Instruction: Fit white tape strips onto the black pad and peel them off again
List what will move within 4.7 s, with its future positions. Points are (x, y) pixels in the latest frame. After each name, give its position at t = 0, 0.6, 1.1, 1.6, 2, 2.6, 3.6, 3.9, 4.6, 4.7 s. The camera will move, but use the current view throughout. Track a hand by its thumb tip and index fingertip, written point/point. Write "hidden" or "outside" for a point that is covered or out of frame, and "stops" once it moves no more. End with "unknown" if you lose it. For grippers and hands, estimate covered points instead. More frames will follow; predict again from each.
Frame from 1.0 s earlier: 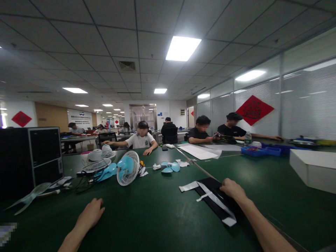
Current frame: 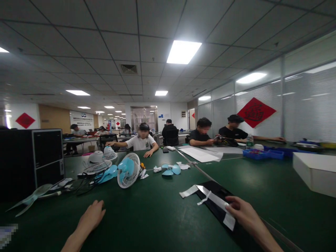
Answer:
black pad: (222, 201) (222, 201) (219, 201) (220, 201) (183, 205) (148, 230) stops
white E-shaped tape strip: (213, 198) (189, 203) (184, 206) (184, 206) (184, 206) (184, 206) (189, 198) (189, 181) (151, 222) (150, 223)
left hand: (103, 210)/(103, 207) (103, 211)/(104, 208) (104, 210)/(104, 209) (103, 211)/(103, 208) (103, 210)/(103, 208) (104, 211)/(104, 207) (104, 210)/(103, 207) (104, 209)/(104, 206) (131, 208)/(131, 222) (133, 217)/(131, 225)
right hand: (225, 204)/(222, 199) (200, 210)/(197, 213) (216, 187)/(217, 187) (221, 186)/(223, 190) (184, 186)/(181, 184) (147, 211)/(146, 208) (200, 203)/(197, 205) (197, 188)/(196, 189) (175, 225)/(172, 223) (175, 225)/(171, 223)

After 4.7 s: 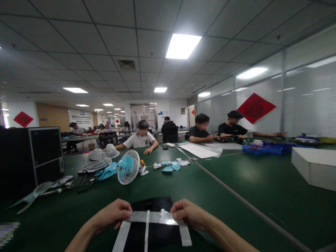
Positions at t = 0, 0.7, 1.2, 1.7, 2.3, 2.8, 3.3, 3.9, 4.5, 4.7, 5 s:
black pad: (151, 224) (151, 224) (151, 224) (151, 224) (151, 224) (151, 224) (151, 224) (151, 224) (148, 226) (155, 218) (192, 191)
white E-shaped tape strip: (151, 218) (152, 225) (151, 225) (152, 225) (147, 227) (147, 227) (150, 226) (150, 225) (149, 226) (154, 213) (189, 185)
left hand: (134, 213)/(132, 220) (133, 228)/(129, 229) (133, 229)/(129, 230) (131, 228)/(141, 227) (134, 227)/(145, 229) (133, 229)/(140, 230) (126, 236)/(132, 234) (125, 219)/(126, 222) (105, 205)/(105, 208) stops
right hand: (176, 219)/(171, 217) (174, 218)/(171, 219) (174, 217)/(171, 217) (174, 219)/(169, 220) (150, 249)/(150, 239) outside/(148, 247) (167, 221)/(168, 230) (164, 213)/(160, 211) (150, 208)/(147, 203) (158, 195)/(157, 193) (195, 177)/(195, 180)

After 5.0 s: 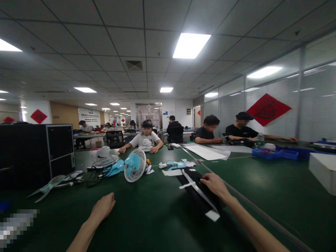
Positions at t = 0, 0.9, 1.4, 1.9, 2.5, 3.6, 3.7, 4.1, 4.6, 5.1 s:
black pad: (198, 193) (228, 201) (228, 201) (228, 201) (228, 201) (212, 193) (201, 196) (172, 191) (153, 221) (153, 222)
white E-shaped tape strip: (195, 186) (220, 197) (220, 198) (214, 185) (195, 205) (196, 212) stops
right hand: (202, 179)/(202, 182) (231, 189)/(237, 196) (233, 209)/(236, 206) (229, 196)/(225, 195) (211, 227)/(210, 229) (215, 176)/(215, 179) (202, 178)/(201, 178) (172, 175)/(171, 173) (149, 203)/(148, 201) (151, 199)/(151, 197)

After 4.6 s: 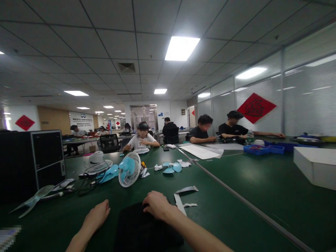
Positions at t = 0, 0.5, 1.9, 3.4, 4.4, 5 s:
white E-shaped tape strip: (180, 203) (180, 203) (180, 182) (149, 227) stops
left hand: (108, 208)/(108, 212) (108, 208)/(108, 212) (117, 195)/(117, 199) (133, 228)/(136, 227) (137, 230)/(146, 231) (137, 234)/(146, 231)
right hand: (144, 208)/(143, 206) (146, 204)/(147, 202) (203, 181)/(198, 179) (174, 219)/(172, 218) outside (149, 250)/(148, 247)

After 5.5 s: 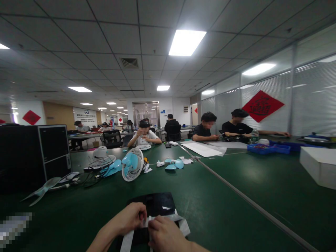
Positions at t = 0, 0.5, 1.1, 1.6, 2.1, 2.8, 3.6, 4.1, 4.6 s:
black pad: (150, 218) (150, 218) (150, 218) (150, 218) (150, 218) (153, 218) (189, 186) (216, 190) (220, 192)
white E-shaped tape strip: (149, 221) (149, 221) (151, 222) (151, 222) (152, 220) (151, 220) (184, 182) (214, 187) (215, 189)
left hand: (139, 224)/(146, 221) (135, 226)/(139, 226) (131, 227)/(127, 225) (129, 229)/(119, 227) (128, 230)/(119, 225) (114, 201)/(112, 205) stops
right hand: (148, 247)/(150, 234) (151, 250)/(152, 237) (179, 221)/(174, 221) (178, 219)/(174, 212) (176, 214)/(173, 208) (152, 202)/(149, 197) (191, 173)/(190, 172) (226, 180)/(225, 181) (225, 179)/(227, 181)

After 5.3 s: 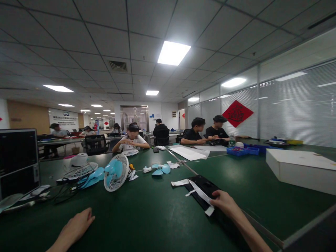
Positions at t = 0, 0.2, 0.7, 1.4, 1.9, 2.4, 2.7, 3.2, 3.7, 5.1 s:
black pad: (205, 195) (205, 195) (205, 195) (203, 193) (206, 181) (163, 198) (139, 224) (134, 228) stops
white E-shaped tape strip: (198, 191) (198, 188) (192, 190) (181, 202) (181, 202) (181, 202) (181, 202) (181, 202) (181, 202) (129, 211)
left hand: (93, 216)/(90, 222) (93, 215)/(89, 222) (92, 216)/(90, 222) (92, 215)/(90, 221) (91, 216)/(90, 220) (92, 216)/(91, 220) (91, 216)/(90, 220) (92, 216)/(91, 219) (92, 216)/(91, 219) (111, 212)/(110, 222)
right hand: (211, 200)/(211, 196) (210, 192)/(207, 190) (199, 197)/(194, 197) (207, 183)/(208, 183) (214, 173)/(215, 175) (165, 181)/(163, 180) (138, 204)/(136, 201) (136, 210)/(134, 203) (181, 207)/(182, 201) (155, 206)/(154, 208)

